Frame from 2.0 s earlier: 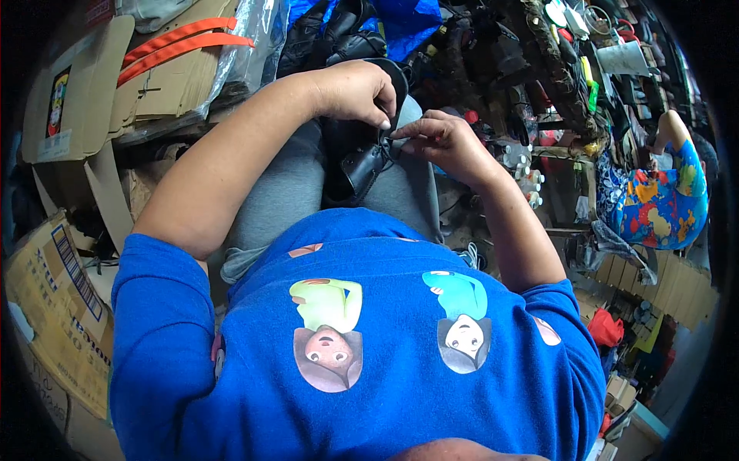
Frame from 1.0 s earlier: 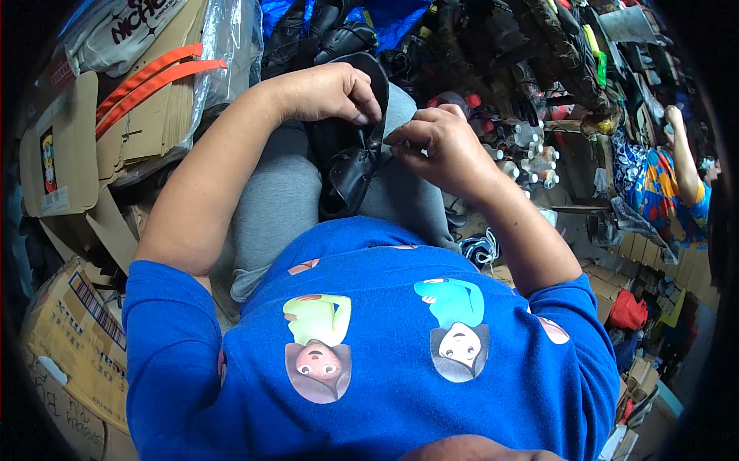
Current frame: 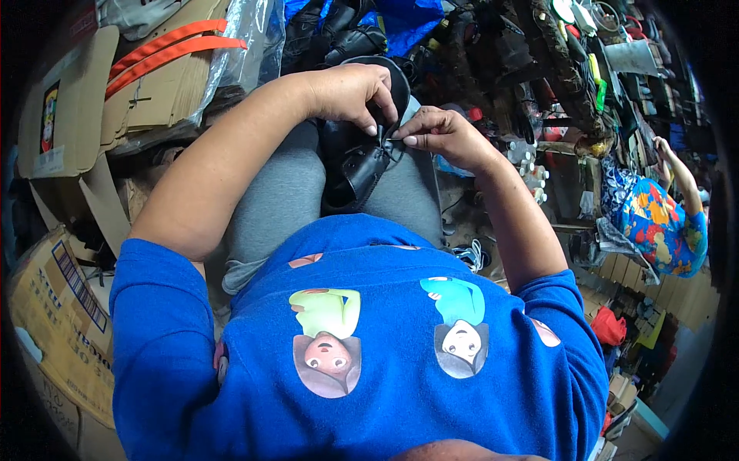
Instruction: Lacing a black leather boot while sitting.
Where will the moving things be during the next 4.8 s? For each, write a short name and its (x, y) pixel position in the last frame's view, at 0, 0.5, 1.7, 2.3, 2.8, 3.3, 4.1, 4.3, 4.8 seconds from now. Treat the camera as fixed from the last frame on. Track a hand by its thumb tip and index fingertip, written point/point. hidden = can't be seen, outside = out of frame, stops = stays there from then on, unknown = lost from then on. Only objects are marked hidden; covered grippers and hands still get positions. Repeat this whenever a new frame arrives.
black shoelace: (387, 142) (393, 135) (325, 120) (315, 123) (353, 132) (367, 134) (369, 136) stops
left hand: (365, 135)/(390, 121) (372, 129)/(398, 118) (252, 84)/(249, 87) (162, 90)/(173, 76) (318, 142)/(326, 132) (334, 132)/(350, 123) (347, 135)/(362, 129) (338, 138)/(350, 124) (359, 139)/(356, 130)
right hand: (406, 143)/(396, 138) (412, 137)/(401, 134) (396, 145)/(386, 133) (398, 143)/(387, 134) (405, 151)/(390, 141) (410, 138)/(388, 132) (402, 142)/(385, 131) (393, 145)/(386, 129) (381, 138)/(382, 133)

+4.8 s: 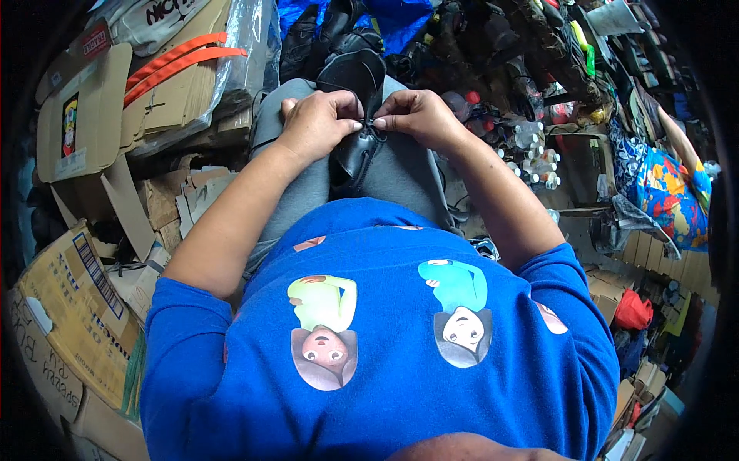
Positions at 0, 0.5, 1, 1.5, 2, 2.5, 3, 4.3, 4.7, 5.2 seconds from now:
black leather boot: (358, 120) (353, 116) (359, 114) (366, 109) (349, 115) stops
black shoelace: (367, 127) (382, 122) (389, 120) (392, 115) (370, 119) (358, 117) (354, 116) (359, 115) stops
left hand: (356, 128)/(352, 120) (340, 120)/(340, 116) (345, 120)/(346, 117) (352, 117)/(350, 114) (344, 120)/(343, 116) (269, 139)/(278, 131) (299, 125)/(301, 118) (20, 209)/(19, 215) (322, 136)/(321, 114) (129, 166)/(128, 164)
right hand: (376, 124)/(377, 121) (410, 144)/(414, 135) (422, 130)/(424, 117) (433, 70)/(433, 65) (396, 116)/(396, 112) (455, 118)/(452, 113) (368, 59)/(362, 54) (588, 191)/(589, 184) (402, 139)/(405, 135) (500, 122)/(494, 123)

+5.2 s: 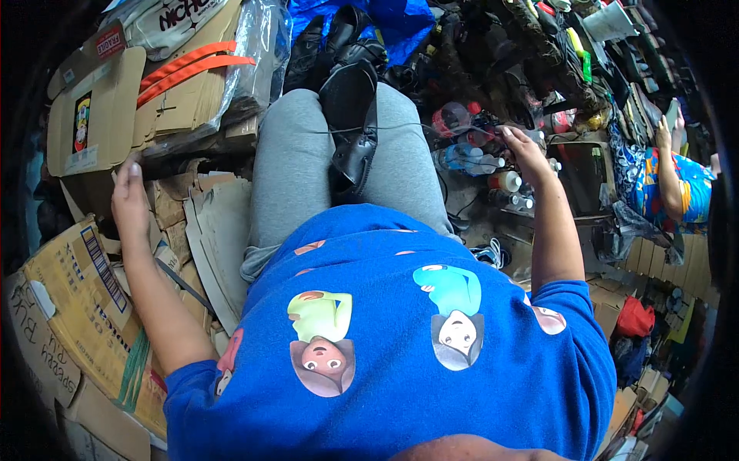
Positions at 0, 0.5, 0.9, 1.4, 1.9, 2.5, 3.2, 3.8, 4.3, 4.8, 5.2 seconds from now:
black leather boot: (351, 124) (361, 132) (360, 132) (365, 129) (362, 132) (360, 132) (357, 125) (357, 125) (362, 116) (364, 128) (365, 140)
black shoelace: (365, 128) (382, 124) (381, 128) (376, 130) (375, 131) (372, 135) (344, 113) (362, 130) (273, 148) (273, 148) (404, 141)
left hand: (140, 165)/(139, 163) (363, 115)/(373, 72) (365, 124)/(369, 99) (358, 128)/(377, 122) (355, 130)/(381, 126) (370, 102)/(377, 85) (284, 77)/(288, 71) (233, 119)/(235, 110) (360, 185)/(356, 140) (350, 115)/(354, 91) (388, 124)/(391, 92)
right hand: (499, 132)/(494, 133) (399, 119)/(390, 112) (394, 128)/(387, 121) (394, 142)/(386, 133) (396, 146)/(384, 139) (377, 129)/(382, 125) (447, 85)/(422, 87) (476, 140)/(469, 125) (382, 112)/(390, 91) (392, 119)/(407, 104) (417, 154)/(434, 153)

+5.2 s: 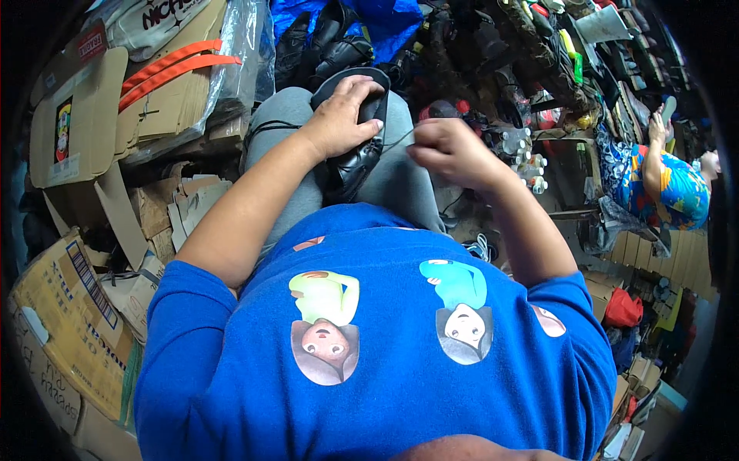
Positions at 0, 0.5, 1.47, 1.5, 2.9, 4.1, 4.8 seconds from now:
black shoelace: (395, 142) (386, 143) (380, 138) (379, 138) (341, 130) (367, 135) (368, 132)
left hand: (377, 124)/(379, 91) (374, 114)/(384, 90) (365, 119)/(379, 113) (365, 122)/(380, 113) (253, 119)/(282, 97) (340, 132)/(354, 126) (350, 133)/(355, 121)
right hand: (409, 156)/(425, 154) (406, 146)/(395, 136) (398, 142)/(387, 132) (401, 141)/(389, 132) (398, 154)/(380, 137) (395, 140)/(378, 131) (377, 140)/(373, 129)

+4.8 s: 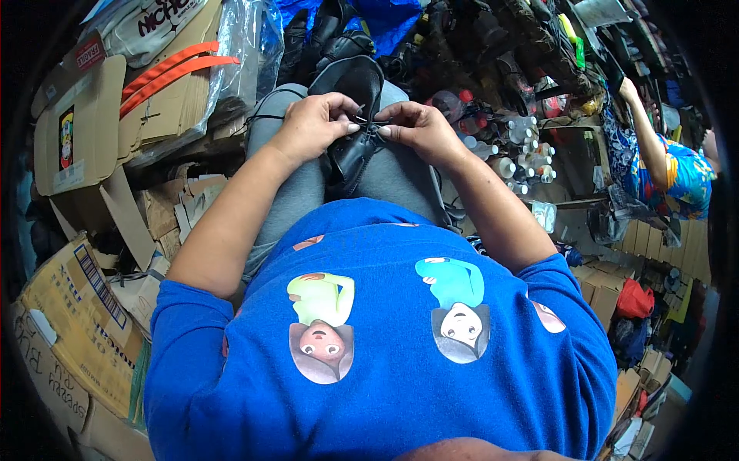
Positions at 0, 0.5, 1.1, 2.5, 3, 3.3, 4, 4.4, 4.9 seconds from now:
black shoelace: (371, 124) (374, 122) (388, 118) (358, 117) (363, 126) (346, 127) (375, 125) (365, 126) (359, 125)
left hand: (352, 126)/(357, 114) (342, 120)/(342, 115) (350, 119)/(349, 115) unknown
right hand: (380, 132)/(375, 121) (395, 125)/(398, 122) (423, 99)/(427, 94) (546, 192)/(549, 187) (410, 133)/(414, 138) (487, 133)/(484, 140) (392, 120)/(385, 114) (384, 132)/(374, 124) (376, 134)/(376, 132)

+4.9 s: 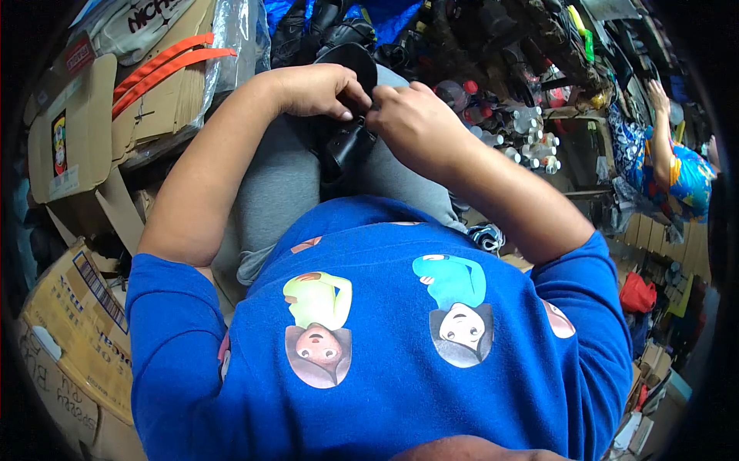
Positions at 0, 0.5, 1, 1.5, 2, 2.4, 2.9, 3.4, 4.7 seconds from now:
black leather boot: (346, 122) (348, 119) (350, 114) (348, 112) (348, 112) (351, 107) (351, 116) stops
black shoelace: (363, 118) (364, 121) (383, 110) (369, 112) (373, 117) (262, 151) (262, 151) (397, 126) (376, 117)
left hand: (346, 120)/(364, 111) (356, 93)/(360, 67) (349, 108)/(345, 106) (284, 54)/(298, 68) (212, 121)/(213, 118) (363, 172)/(347, 123) (354, 148)/(349, 122) (377, 98)/(368, 66) (367, 102)/(373, 87)
right hand: (381, 127)/(380, 125) (375, 120)/(374, 110) (416, 77)/(416, 84) (447, 67)/(446, 95) (465, 127)/(458, 117) (369, 92)/(368, 45) (370, 98)/(381, 69) (412, 136)/(430, 136) (404, 118)/(388, 110)

